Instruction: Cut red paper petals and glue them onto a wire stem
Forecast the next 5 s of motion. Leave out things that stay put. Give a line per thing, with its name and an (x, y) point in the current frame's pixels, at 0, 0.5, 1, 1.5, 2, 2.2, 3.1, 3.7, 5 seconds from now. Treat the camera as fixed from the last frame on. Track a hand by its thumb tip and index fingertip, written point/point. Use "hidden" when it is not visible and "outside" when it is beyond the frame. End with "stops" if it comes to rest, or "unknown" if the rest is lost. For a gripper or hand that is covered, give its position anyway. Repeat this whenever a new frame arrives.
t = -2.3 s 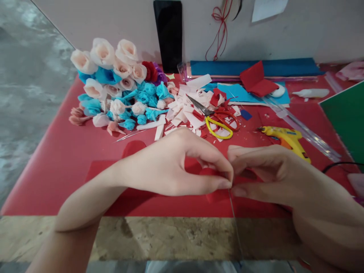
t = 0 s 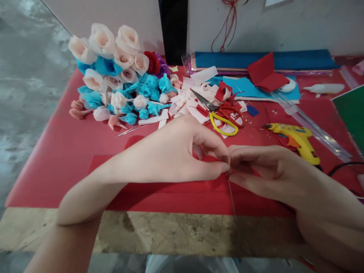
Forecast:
red paper petal: (216, 182) (216, 181) (225, 162) (255, 138) (257, 140) (259, 140) (257, 143) (259, 145) (253, 144)
thin wire stem: (233, 203) (232, 202) (237, 194) (268, 184) hidden hidden hidden hidden hidden
left hand: (222, 164)/(228, 176) (222, 164)/(226, 174) (241, 139)/(243, 140) (257, 142)/(260, 163) (258, 158)/(277, 156) (258, 160)/(280, 156) (249, 162)/(281, 157) (255, 164)/(283, 156) (250, 161)/(276, 167)
right hand: (227, 179)/(224, 178) (226, 177)/(228, 180) (234, 177)/(238, 180) (258, 171)/(270, 176) (261, 161)/(270, 172) (263, 162)/(271, 175) (260, 161)/(275, 170) (259, 159)/(279, 167) (253, 163)/(272, 172)

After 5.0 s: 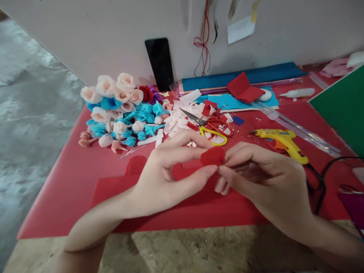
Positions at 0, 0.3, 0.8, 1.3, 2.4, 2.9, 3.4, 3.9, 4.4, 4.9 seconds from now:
red paper petal: (213, 157) (211, 157) (209, 156) (198, 148) (207, 150) (206, 153) (208, 152) (209, 151) (210, 150) (219, 149)
left hand: (212, 171)/(224, 173) (213, 170)/(224, 173) (215, 170)/(221, 168) (211, 156)/(211, 162) (216, 161)/(220, 169) (215, 163)/(224, 169) (215, 163)/(218, 176) (218, 164)/(216, 168) (216, 160)/(223, 163) (211, 162)/(229, 155)
right hand: (217, 171)/(228, 177) (217, 170)/(226, 177) (217, 170)/(226, 177) (225, 161)/(222, 165) (216, 168)/(214, 178) (216, 169)/(210, 167) (216, 168)/(207, 171) (217, 167)/(219, 187) (215, 168)/(212, 167) (218, 164)/(218, 168)

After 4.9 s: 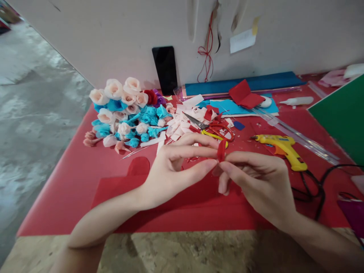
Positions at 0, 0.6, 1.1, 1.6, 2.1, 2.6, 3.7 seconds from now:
red paper petal: (221, 152) (213, 152) (227, 166) (231, 168) (232, 158) (233, 158) (225, 149)
thin wire stem: hidden hidden (192, 192) (199, 191) (184, 174) (176, 174) (178, 149)
left hand: (213, 164)/(230, 158) (212, 159)/(215, 161) (220, 174)/(220, 179) (218, 169)/(228, 173) (219, 172)/(234, 161) (219, 167)/(234, 163) (206, 150)/(217, 151)
right hand: (220, 166)/(220, 170) (215, 168)/(214, 162) (223, 172)/(224, 172) (231, 169)/(231, 170) (235, 157)/(240, 159) (233, 158)/(237, 161) (239, 149)/(241, 149)

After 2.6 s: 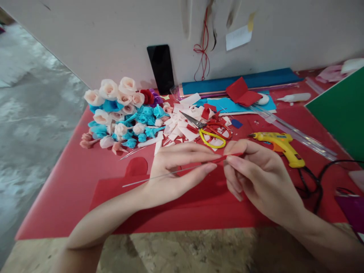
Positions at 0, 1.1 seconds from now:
red paper petal: (227, 157) (219, 148)
thin wire stem: (171, 174) (172, 149)
left hand: (213, 166)/(228, 161) (200, 150)/(210, 149)
right hand: (228, 156)/(232, 160) (233, 147)/(235, 147)

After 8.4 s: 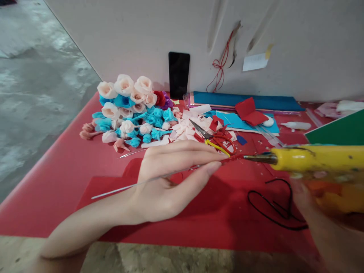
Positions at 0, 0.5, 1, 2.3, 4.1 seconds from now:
red paper petal: (230, 159) (229, 161) (246, 180) (256, 210) (249, 203)
thin wire stem: (151, 180) (153, 176) (180, 163) (207, 183) (206, 178)
yellow hot glue gun: hidden hidden (268, 154) (277, 160) (277, 160)
left hand: (217, 162)/(230, 166) (216, 163)/(229, 167) (226, 175)/(240, 181) (241, 201)/(253, 207) (237, 194)/(246, 201)

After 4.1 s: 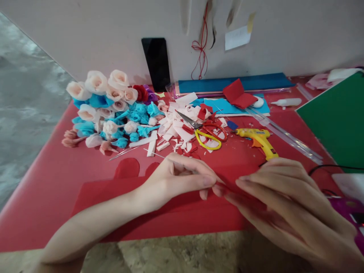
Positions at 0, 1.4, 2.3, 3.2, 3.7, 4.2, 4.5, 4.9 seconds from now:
red paper petal: (229, 188) (225, 190) (227, 187) (228, 189) (230, 190) (219, 156) (220, 156) (228, 165)
thin wire stem: (185, 168) (186, 170) (186, 169) (185, 171) (183, 172) (161, 187) (180, 156) (174, 164)
left hand: (215, 180)/(225, 186) (219, 185)/(226, 196) (221, 186)/(227, 196) (222, 186)/(231, 195) (221, 186)/(231, 191) (205, 165)/(218, 164) (206, 157)/(215, 159) (210, 166)/(223, 165)
right hand: (239, 192)/(238, 190) (232, 192)/(230, 192) (231, 188)/(234, 189) (247, 191)/(245, 197) unknown

